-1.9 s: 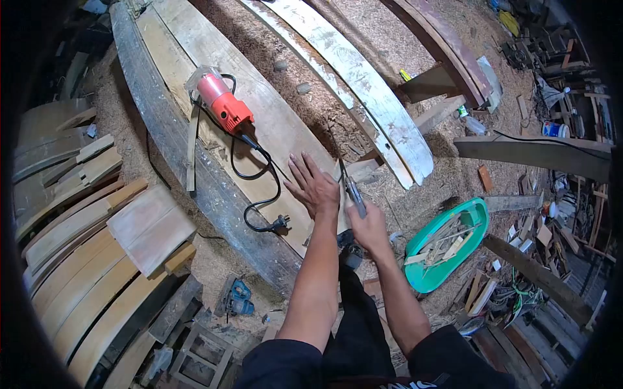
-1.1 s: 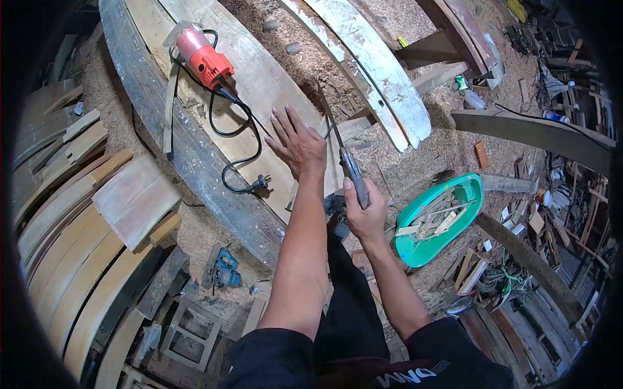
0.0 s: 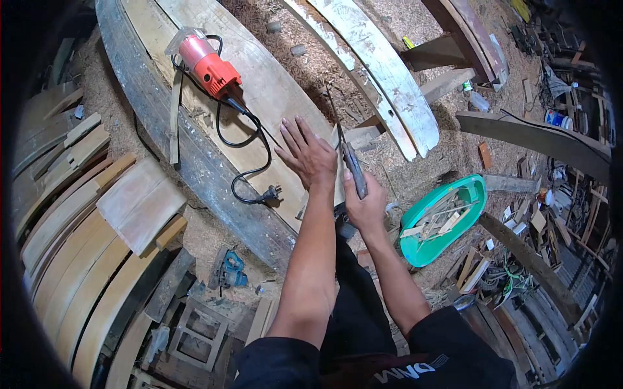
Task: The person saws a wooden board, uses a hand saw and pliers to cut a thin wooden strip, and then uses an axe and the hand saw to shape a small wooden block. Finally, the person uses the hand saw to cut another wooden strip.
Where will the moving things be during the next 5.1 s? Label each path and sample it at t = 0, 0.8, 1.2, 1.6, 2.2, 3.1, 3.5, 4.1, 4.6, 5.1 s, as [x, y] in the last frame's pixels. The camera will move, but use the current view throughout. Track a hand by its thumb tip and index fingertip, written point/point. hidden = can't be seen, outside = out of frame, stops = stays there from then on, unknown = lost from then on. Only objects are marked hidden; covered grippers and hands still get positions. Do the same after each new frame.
hand saw with dark handle: [344, 143] [357, 181] [349, 150] [351, 147] [354, 164] [353, 161] [355, 170] [364, 154] [397, 184] hidden
thin pale wooden strip: [332, 142] [332, 142] [332, 142] [332, 142] [332, 142] [333, 140] [334, 139] [333, 141] [325, 160] outside
right hand: [347, 172]/[353, 183] [361, 213]/[364, 223] [351, 176]/[355, 185] [354, 180]/[358, 191] [358, 196]/[363, 207] [359, 195]/[364, 204] [358, 198]/[363, 204] [367, 187]/[370, 193] [386, 220]/[387, 221] outside

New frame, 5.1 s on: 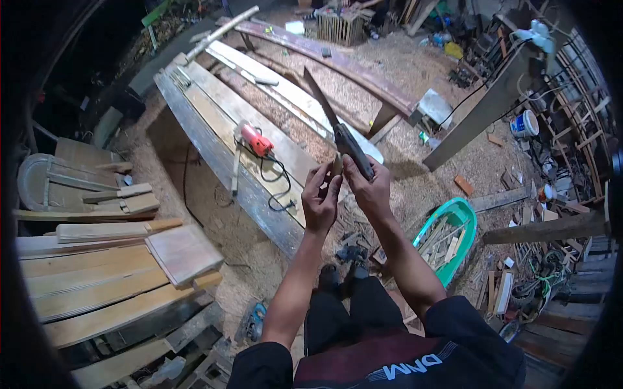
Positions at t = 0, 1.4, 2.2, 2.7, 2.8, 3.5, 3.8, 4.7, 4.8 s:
hand saw with dark handle: [336, 124] [344, 170] [360, 195] [347, 199] stops
thin pale wooden strip: [337, 165] [262, 237] [299, 169] [310, 172] stops
left hand: [336, 178]/[330, 162] [322, 230]/[329, 213] [316, 183]/[324, 177] [330, 186]/[329, 180] [332, 185]/[330, 180] [331, 196]/[333, 182] stops
right hand: [345, 159]/[346, 163] [361, 220]/[361, 218] [365, 219]/[364, 224] [355, 220]/[352, 225] [354, 218]/[352, 223] [351, 214]/[352, 221] [351, 214]/[351, 222] stops

